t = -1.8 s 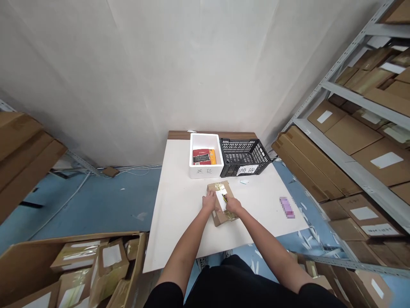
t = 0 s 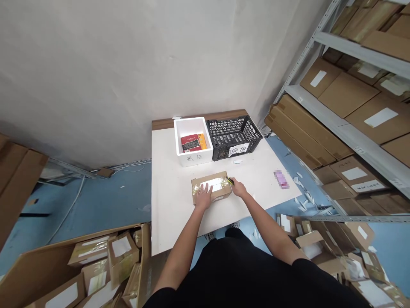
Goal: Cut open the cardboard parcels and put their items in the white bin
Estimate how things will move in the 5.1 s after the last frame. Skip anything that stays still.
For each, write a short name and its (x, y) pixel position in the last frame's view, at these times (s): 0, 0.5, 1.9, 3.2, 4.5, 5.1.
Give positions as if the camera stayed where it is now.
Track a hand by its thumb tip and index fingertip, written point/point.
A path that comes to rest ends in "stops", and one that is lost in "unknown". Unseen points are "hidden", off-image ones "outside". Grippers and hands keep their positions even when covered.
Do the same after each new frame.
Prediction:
black and yellow utility knife: (231, 181) (231, 186) (226, 177) (224, 187) (229, 187) (231, 194)
right hand: (233, 185)/(230, 179) (232, 194)/(230, 184) (228, 181)/(226, 176) (215, 191)/(225, 181) (229, 189)/(228, 185) (228, 192)/(227, 188)

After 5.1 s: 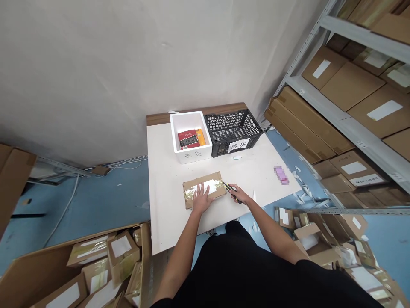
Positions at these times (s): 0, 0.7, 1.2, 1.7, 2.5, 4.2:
small brown cardboard parcel: (204, 189) (203, 189) (204, 189) (204, 189) (204, 189) (219, 193)
black and yellow utility knife: (231, 192) (231, 190) (234, 187) (226, 184) (225, 183) (235, 180)
left hand: (213, 197)/(208, 186) (213, 198)/(208, 186) (214, 197)/(208, 185) (213, 197)/(208, 184) (213, 197)/(208, 185) (216, 189)/(208, 187)
right hand: (229, 189)/(228, 186) (229, 189)/(227, 185) (233, 189)/(232, 183) (227, 188)/(225, 182) (226, 190)/(223, 182) (227, 180)/(236, 175)

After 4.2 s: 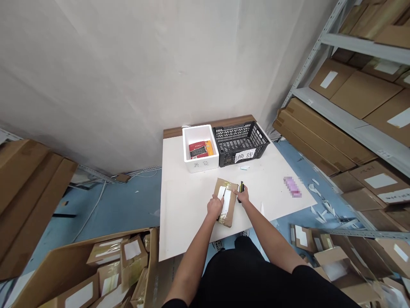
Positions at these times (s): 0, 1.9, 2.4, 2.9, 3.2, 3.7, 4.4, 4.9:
small brown cardboard parcel: (225, 202) (210, 194) (216, 194) (218, 196) (217, 195) (219, 193) (215, 189) (216, 183)
black and yellow utility knife: (242, 189) (228, 193) (226, 193) (214, 182) (215, 183) (232, 208) (236, 186) (242, 195)
left hand: (222, 197)/(214, 195) (204, 203)/(208, 205) (215, 196)/(209, 183) (219, 204)/(213, 185) (219, 203)/(213, 185) (218, 203)/(212, 185) (213, 200)/(206, 191) (218, 191)/(214, 178)
right hand: (233, 189)/(243, 184) (224, 189)/(224, 191) (222, 191)/(223, 193) (213, 184)/(213, 177) (213, 191)/(215, 184) (235, 215)/(232, 208) (229, 186)/(236, 181) (240, 196)/(243, 187)

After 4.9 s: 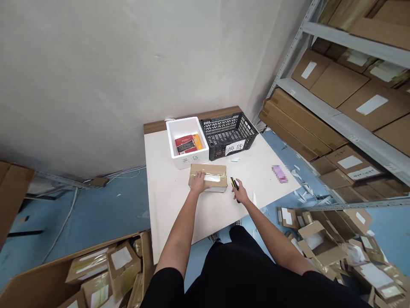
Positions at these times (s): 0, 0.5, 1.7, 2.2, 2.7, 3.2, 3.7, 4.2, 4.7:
small brown cardboard parcel: (208, 178) (219, 180) (226, 178) (226, 178) (229, 182) (229, 180) (231, 176) (228, 180) (228, 183)
black and yellow utility knife: (235, 187) (245, 180) (253, 173) (251, 181) (250, 171) (245, 168) (247, 158) (249, 168) (248, 170)
left hand: (211, 186)/(206, 173) (224, 187)/(217, 178) (230, 187)/(222, 178) (230, 187)/(222, 177) (231, 183)/(224, 180) (218, 185)/(213, 180) (234, 186)/(231, 187) (236, 183)/(223, 177) (234, 187)/(224, 180)
right hand: (234, 188)/(236, 179) (240, 176)/(243, 183) (247, 172)/(251, 181) (247, 181)/(251, 188) (240, 175)/(245, 175) (237, 173)/(241, 172) (240, 163)/(244, 160) (240, 176)/(245, 172) (245, 170)/(245, 176)

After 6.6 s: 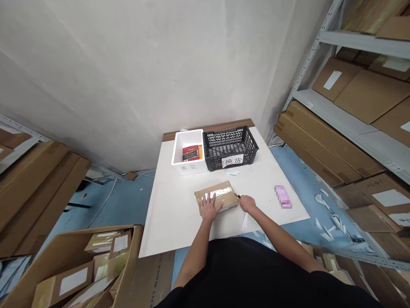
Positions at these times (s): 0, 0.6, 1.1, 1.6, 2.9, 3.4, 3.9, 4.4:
left hand: (222, 203)/(214, 194) (213, 198)/(206, 187) (211, 193)/(206, 197) (206, 194)/(207, 199) (208, 193)/(208, 196) (206, 195)/(204, 188) (224, 208)/(222, 210) (223, 217)/(219, 212)

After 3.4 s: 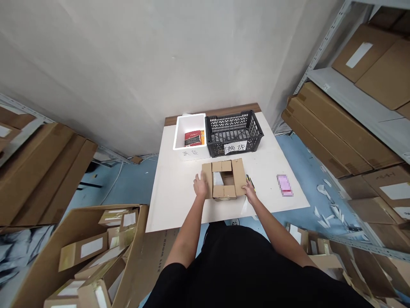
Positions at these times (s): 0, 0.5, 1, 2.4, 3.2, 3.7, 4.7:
small brown cardboard parcel: (224, 181) (223, 180) (223, 181) (222, 177) (175, 187) stops
left hand: (207, 180)/(205, 173) (224, 193)/(222, 195) (222, 202)/(219, 197) (218, 196)/(218, 193) (167, 207)/(170, 200) (212, 198)/(216, 191) (216, 190)/(216, 186)
right hand: (241, 187)/(243, 176) (236, 183)/(229, 179) (225, 178)/(219, 170) (226, 171)/(223, 156) (224, 178)/(227, 168) (224, 197)/(220, 191) (228, 194)/(224, 191)

